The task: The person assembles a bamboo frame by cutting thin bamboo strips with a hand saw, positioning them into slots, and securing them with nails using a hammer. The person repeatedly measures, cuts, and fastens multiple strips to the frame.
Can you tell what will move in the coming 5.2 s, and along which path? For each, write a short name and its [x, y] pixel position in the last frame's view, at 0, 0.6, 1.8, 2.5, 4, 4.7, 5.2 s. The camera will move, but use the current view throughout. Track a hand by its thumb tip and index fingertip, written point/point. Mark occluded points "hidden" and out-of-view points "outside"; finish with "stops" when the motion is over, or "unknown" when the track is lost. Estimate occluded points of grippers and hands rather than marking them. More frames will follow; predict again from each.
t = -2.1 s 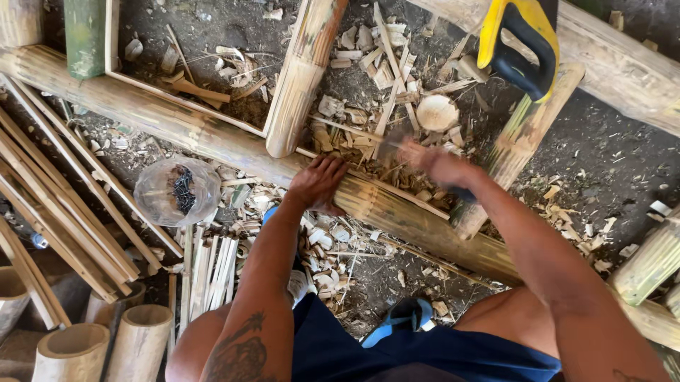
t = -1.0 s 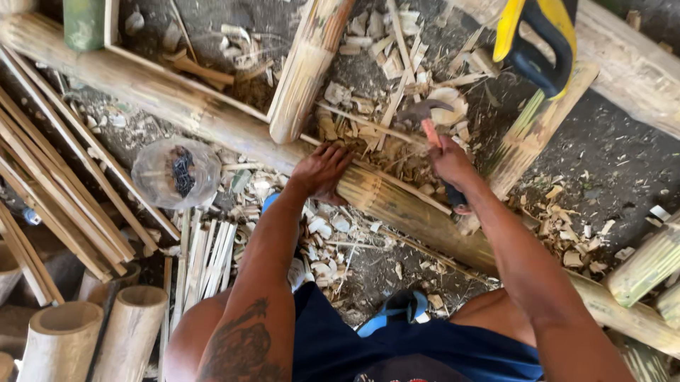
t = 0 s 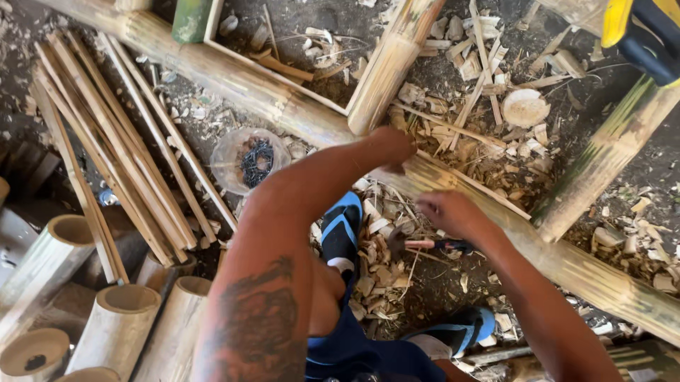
hand saw with yellow and black handle: [643, 27] [643, 27] [643, 27] [643, 27] [643, 27] [643, 27] [624, 33]
thin bamboo strip: hidden hidden [415, 94] [434, 38] outside outside outside
left hand: [399, 177]/[409, 154] [245, 249]/[245, 245] [459, 30]/[446, 13] [449, 14]/outside outside outside outside
right hand: [420, 212]/[420, 214] [337, 217]/[335, 209] [397, 134]/[401, 129] [452, 51]/[454, 43] outside outside [561, 69]/[604, 48]

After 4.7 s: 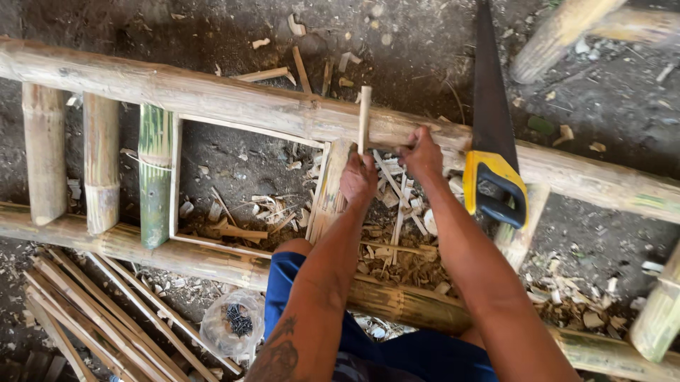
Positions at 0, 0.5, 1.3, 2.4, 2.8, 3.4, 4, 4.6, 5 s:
hand saw with yellow and black handle: [493, 146] [496, 152] [364, 171] [368, 185] [354, 163] [385, 197] [330, 135] [345, 143] [345, 127]
thin bamboo strip: [362, 149] [341, 59] [284, 152] [282, 145] [282, 150] [290, 153] [285, 149] [284, 145] [265, 171]
left hand: [366, 153]/[362, 162] [336, 86]/[335, 98] [311, 124]/[316, 133] [307, 126]/[305, 131] [305, 127]/[306, 136] [309, 131]/[309, 134] [306, 123]/[304, 128] stops
right hand: [399, 148]/[409, 142] [451, 214]/[477, 194] [369, 216]/[373, 212] [380, 231]/[381, 224] [374, 214]/[375, 211] [384, 225]/[386, 222] [353, 188]/[350, 180] [365, 194]/[366, 189] [363, 189]/[363, 185]

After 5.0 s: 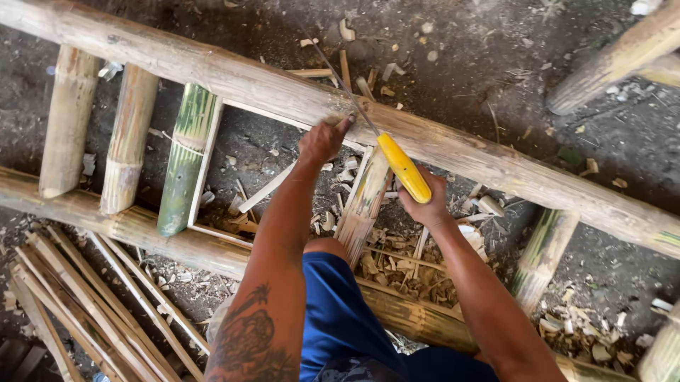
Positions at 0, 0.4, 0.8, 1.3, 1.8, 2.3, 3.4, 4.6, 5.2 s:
hand saw with yellow and black handle: [379, 133] [386, 155] [393, 180] [402, 180] [409, 133] [386, 162] [386, 145] [388, 170] [435, 132]
thin bamboo strip: [297, 166] [319, 154] [301, 169] [297, 158] [309, 142] [290, 141] [307, 155] [344, 128] [335, 116]
left hand: [348, 122]/[340, 126] [352, 131]/[357, 138] [357, 125]/[344, 145] [347, 113]/[337, 129] [321, 99]/[326, 116] [255, 151]/[276, 148] [351, 117]/[329, 139] [353, 117]/[335, 141] [342, 116]/[329, 127]
right hand: [405, 193]/[406, 189] [405, 207]/[405, 206] [413, 231]/[414, 230] [422, 226]/[423, 225] [428, 192]/[429, 181] [401, 215]/[401, 208] [403, 199]/[403, 199] [410, 220]/[411, 218] [444, 185]/[447, 181]

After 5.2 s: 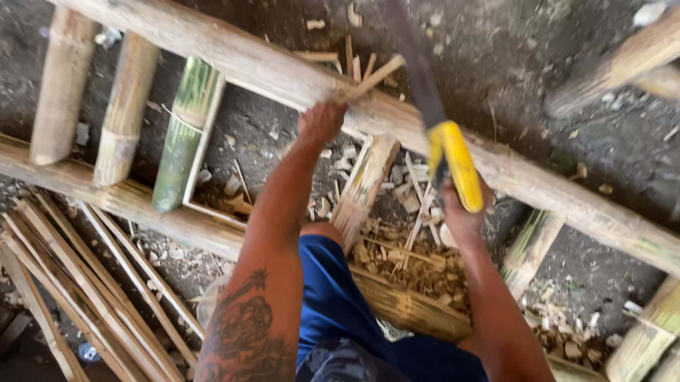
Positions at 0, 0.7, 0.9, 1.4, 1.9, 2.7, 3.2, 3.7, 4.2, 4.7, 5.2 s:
claw hammer with orange and black handle: hidden hidden [394, 360] [394, 360] [396, 368] [345, 333] [349, 332] [344, 336] [326, 339] [321, 340] [317, 325]
hand saw with yellow and black handle: [439, 127] [505, 184] stops
thin bamboo strip: [342, 104] [357, 243] [365, 288] [372, 331] outside [315, 377] [315, 377] [321, 343] [328, 332] [336, 322] [348, 307]
left hand: [347, 106]/[333, 117] [342, 200]/[351, 184] [343, 244]/[353, 232] [350, 290]/[360, 281] [321, 297]/[323, 285] [243, 293]/[238, 289] [274, 288]/[280, 284] [306, 277]/[307, 274] [308, 278]/[307, 274] [309, 278]/[308, 275] [310, 272]/[309, 268]
right hand: [443, 180]/[446, 176] [437, 266]/[436, 252] [413, 291]/[411, 277] [412, 327]/[416, 323] [402, 367]/[403, 353] [350, 337]/[353, 324] [353, 343]/[360, 320] [353, 345]/[356, 322] [337, 346]/[339, 325] [329, 337]/[322, 325] [333, 337]/[324, 315]

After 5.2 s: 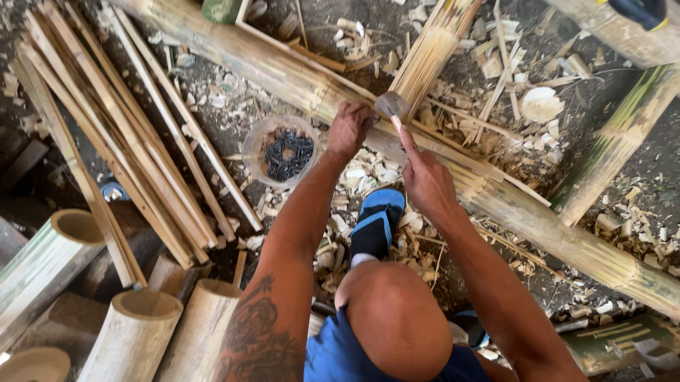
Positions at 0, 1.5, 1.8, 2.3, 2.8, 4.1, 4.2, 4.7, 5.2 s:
claw hammer with orange and black handle: [402, 132] [443, 130] [443, 132] [441, 132] [452, 148] [436, 146] [447, 156] [437, 163] [437, 164]
thin bamboo strip: [425, 142] [388, 128] [388, 128] [395, 128] [393, 131] [392, 129] [386, 127] [351, 114] [351, 114]
left hand: [374, 117]/[373, 113] [297, 155]/[291, 150] [280, 146]/[277, 146] [402, 126]/[404, 123] [401, 130]/[405, 128] [396, 135]/[402, 126] [378, 131]/[394, 121] [318, 116]/[317, 111] [295, 150]/[292, 144]
right hand: [409, 167]/[406, 129] [431, 148]/[441, 155] [432, 148]/[441, 152] [432, 150]/[439, 145] [446, 177]/[464, 148] [438, 184]/[443, 144] [444, 187]/[453, 146] [435, 197]/[443, 160] [435, 196]/[444, 161]

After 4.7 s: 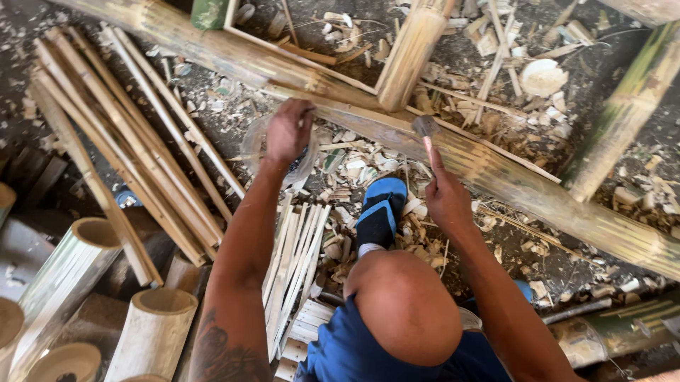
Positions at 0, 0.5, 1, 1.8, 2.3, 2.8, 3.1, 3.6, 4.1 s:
claw hammer with orange and black handle: [430, 149] [431, 149] [431, 148] [433, 144] [426, 133] [444, 148] [440, 138] [476, 124] [508, 46]
thin bamboo strip: [345, 108] [345, 108] [345, 108] [338, 106] [338, 107] [339, 109] [340, 108] [433, 27] [438, 33]
left hand: [311, 113]/[310, 109] [295, 150]/[292, 144] [281, 133]/[277, 136] [399, 122]/[401, 117] [399, 121]/[400, 118] [399, 123]/[401, 119] [398, 131]/[402, 127] [416, 94]/[413, 95] [414, 105]/[413, 106]
right hand: [433, 183]/[437, 145] [433, 182]/[438, 145] [434, 183]/[440, 143] [436, 181]/[443, 141] [433, 178]/[438, 137] [438, 171]/[453, 136] [441, 172]/[452, 135] [469, 153]/[486, 122] [498, 69]/[504, 57]

